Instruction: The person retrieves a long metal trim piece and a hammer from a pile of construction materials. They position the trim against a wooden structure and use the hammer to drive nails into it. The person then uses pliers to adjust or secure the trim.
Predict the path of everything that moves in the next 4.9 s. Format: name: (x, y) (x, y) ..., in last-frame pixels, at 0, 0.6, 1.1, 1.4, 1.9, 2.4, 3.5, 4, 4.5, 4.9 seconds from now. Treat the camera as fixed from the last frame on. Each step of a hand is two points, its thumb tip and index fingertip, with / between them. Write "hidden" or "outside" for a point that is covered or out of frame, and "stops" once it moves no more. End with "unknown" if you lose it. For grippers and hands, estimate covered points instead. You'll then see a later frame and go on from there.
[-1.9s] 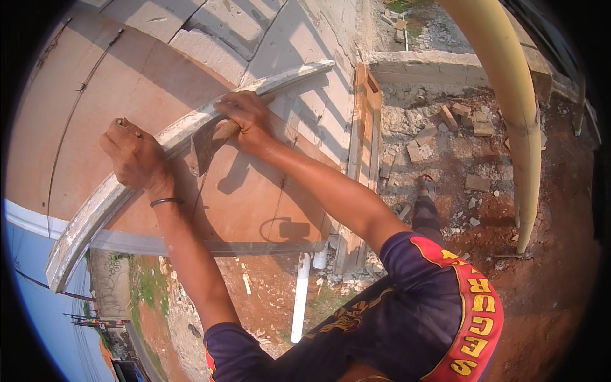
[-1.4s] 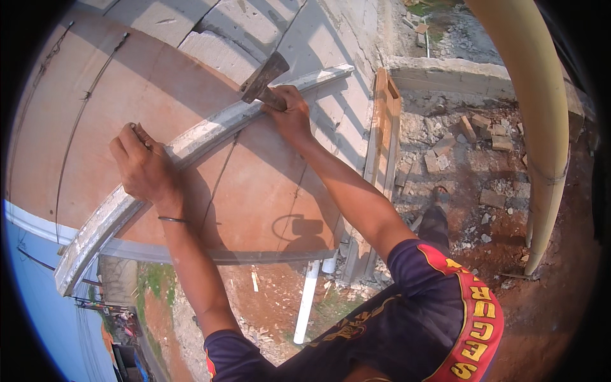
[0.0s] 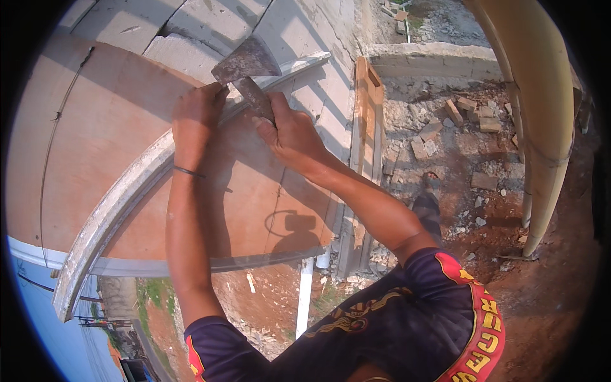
hatchet with wooden handle: (254, 92) (268, 102) (263, 98) (261, 99) (268, 95) (268, 99) (307, 91) (270, 100) (270, 100) (256, 80)
long metal trim piece: (164, 153) (166, 154) (166, 150) (166, 150) (166, 152) (161, 160) (167, 155) (167, 154) (164, 158) (139, 191)
steel nail: (225, 86) (225, 95) (229, 87) (231, 91) (233, 89) (233, 88) (234, 94) (233, 95) (219, 97) (219, 97)
left hand: (224, 92)/(220, 92) (222, 94)/(219, 94) (225, 92)/(221, 91) (229, 94)/(220, 96) (232, 94)/(229, 94) (233, 94)/(230, 91) (229, 96)/(229, 93) (230, 96)/(228, 93) (214, 93)/(220, 78) (221, 104)/(214, 93)
right hand: (259, 119)/(268, 101) (270, 128)/(281, 114) (273, 126)/(281, 111) (264, 125)/(273, 103) (272, 127)/(281, 105) (278, 129)/(283, 107) (280, 123)/(294, 106) (272, 123)/(287, 106) (270, 121)/(279, 111) (237, 103)/(250, 94)

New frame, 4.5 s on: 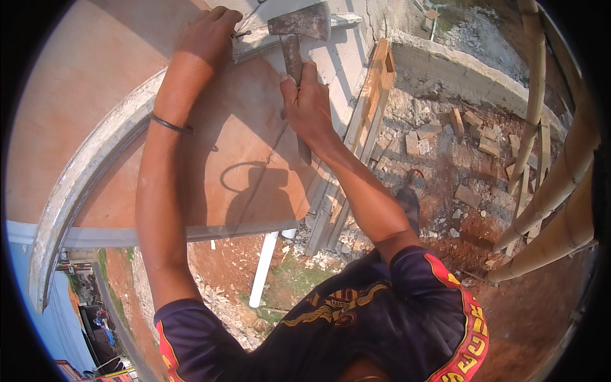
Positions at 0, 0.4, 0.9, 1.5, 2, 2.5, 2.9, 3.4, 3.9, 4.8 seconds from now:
hatchet with wooden handle: (292, 55) (279, 28) (273, 28) (293, 56) (374, 75) (304, 77) (268, 46) (323, 66) (307, 40) (367, 133)
long metal trim piece: (145, 100) (130, 125) (115, 122) (145, 91) (143, 95) (144, 98) (145, 99) (141, 102) (143, 104) (184, 72)
left hand: (226, 31)/(240, 15) (234, 44)/(230, 29) (186, 82)/(168, 76) (180, 84)/(167, 76) (178, 84)/(165, 74) (178, 86)/(166, 74) (180, 85)/(164, 71) (179, 86)/(165, 72) (176, 86)/(165, 73) (302, 125)/(304, 105)
right hand: (286, 78)/(298, 70) (250, 48)/(267, 42) (253, 47)/(272, 36) (280, 90)/(307, 57) (319, 93)/(342, 65) (275, 82)/(289, 59) (272, 73)/(285, 48) (291, 67)/(304, 46) (290, 48)/(303, 36) (361, 143)/(368, 143)

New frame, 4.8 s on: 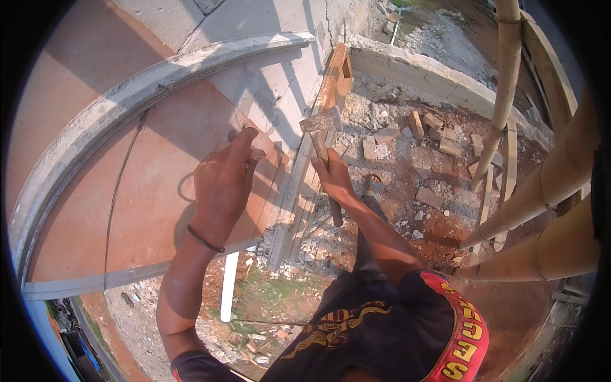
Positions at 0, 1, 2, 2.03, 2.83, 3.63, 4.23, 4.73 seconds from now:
hatchet with wooden handle: (321, 148) (345, 97) (330, 41) (331, 43) (360, 50) (331, 44) (352, 194) (260, 318)
steel nail: (250, 143) (322, 32) (316, 30) (316, 29) (317, 30) hidden hidden hidden
left hand: (248, 152)/(249, 131) (304, 30)/(299, 28) (299, 31)/(293, 30) (299, 31)/(293, 31) (291, 6)/outside (297, 8)/outside (339, 290)/(336, 270) (325, 349)/(324, 340)
right hand: (314, 159)/(322, 158) (323, 118)/(327, 119) (324, 53)/(331, 52) (322, 55)/(329, 53) (332, 48)/(339, 50) (309, 50)/(314, 53) (352, 200)/(356, 203) (281, 313)/(285, 313)

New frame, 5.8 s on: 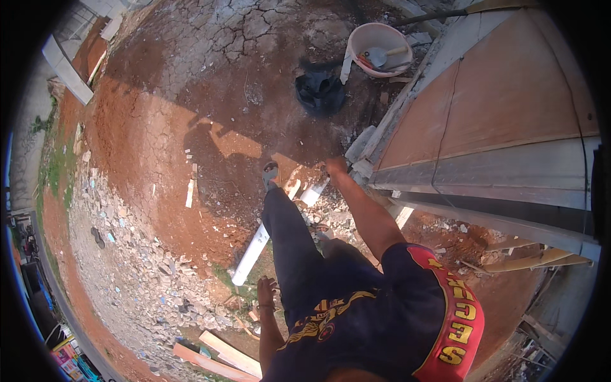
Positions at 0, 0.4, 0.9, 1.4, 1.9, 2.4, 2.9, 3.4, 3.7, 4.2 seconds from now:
hatchet with wooden handle: (336, 160) (350, 96) (347, 67) (347, 67) (347, 67) (347, 67) (347, 67) (347, 67) hidden hidden
thin tie wire: hidden hidden hidden (352, 62) (334, 8) (317, 17) (317, 38) (294, 43) (310, 53) (405, 85)
left hand: (264, 277)/(269, 278) (222, 231)/(226, 238) (209, 150)/(212, 155) (200, 158)/(201, 166) (250, 64)/(254, 68) outside/(308, 23) (328, 16)/(321, 29) outside outside (364, 81)/(360, 111)
right hand: (328, 159)/(330, 162) (351, 111)/(356, 115) (343, 70)/(345, 73) (351, 60)/(354, 63) (326, 7)/(324, 10) (325, 14)/(327, 18) (310, 50)/(312, 47) (272, 128)/(273, 126) (276, 170)/(278, 170) (409, 102)/(413, 112)

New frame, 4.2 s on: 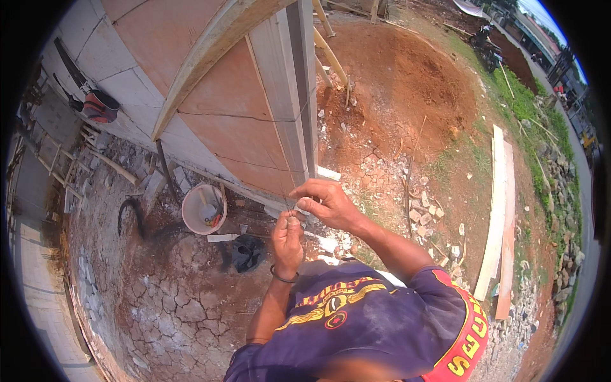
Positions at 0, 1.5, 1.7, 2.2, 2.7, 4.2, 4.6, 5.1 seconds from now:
thin tie wire: (289, 203) (381, 228) (387, 226) (381, 225) (379, 220) (361, 205) (364, 198) (352, 185)
red cloth: hidden (313, 310) (311, 302) outside (339, 346) (285, 271) (256, 276) hidden
left hand: (291, 219)/(301, 219) outside/(346, 373) outside/(345, 376) outside (290, 376)/(332, 365) (262, 343)/(298, 327) (244, 336)/(276, 322) (252, 200)/(270, 184)
right hand: (300, 203)/(298, 199) (385, 228)/(377, 233) (390, 226)/(382, 231) (386, 224)/(377, 230) (383, 219)/(375, 224) (362, 206)/(355, 211) (366, 200)/(359, 205) (356, 191)/(348, 191)

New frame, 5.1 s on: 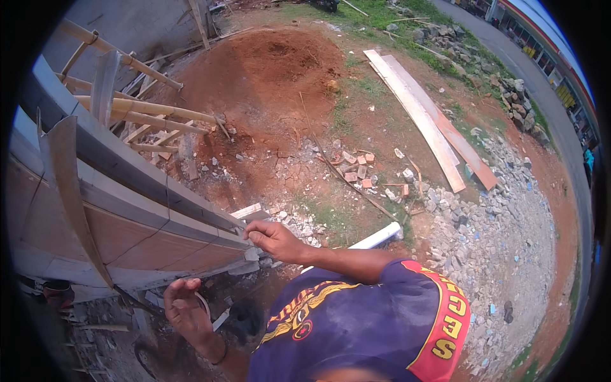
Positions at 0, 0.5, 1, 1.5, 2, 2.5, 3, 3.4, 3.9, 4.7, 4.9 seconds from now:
thin tie wire: (244, 232) (243, 245) (223, 249) (225, 251) (234, 238) (231, 250) (235, 252) (236, 248) (244, 260) (261, 264) (260, 266)
left hand: (178, 310)/(181, 288) (239, 246)/(245, 240) (223, 260)/(232, 260) (225, 261)/(233, 259) (239, 259)/(243, 259) (234, 256)/(241, 258) (237, 255)/(241, 251) (237, 253)/(242, 252) (247, 266)/(253, 267) (261, 272)/(259, 265) (260, 272)/(260, 267)
right hand: (250, 235)/(246, 238) (251, 251)/(245, 253) (232, 253)/(229, 245) (227, 244)/(230, 243) (231, 216)/(228, 216) (232, 249)/(235, 248) (237, 249)/(243, 249) (238, 247)/(246, 243) (258, 259)/(244, 257) (272, 268)/(273, 260) (270, 267)/(260, 254)

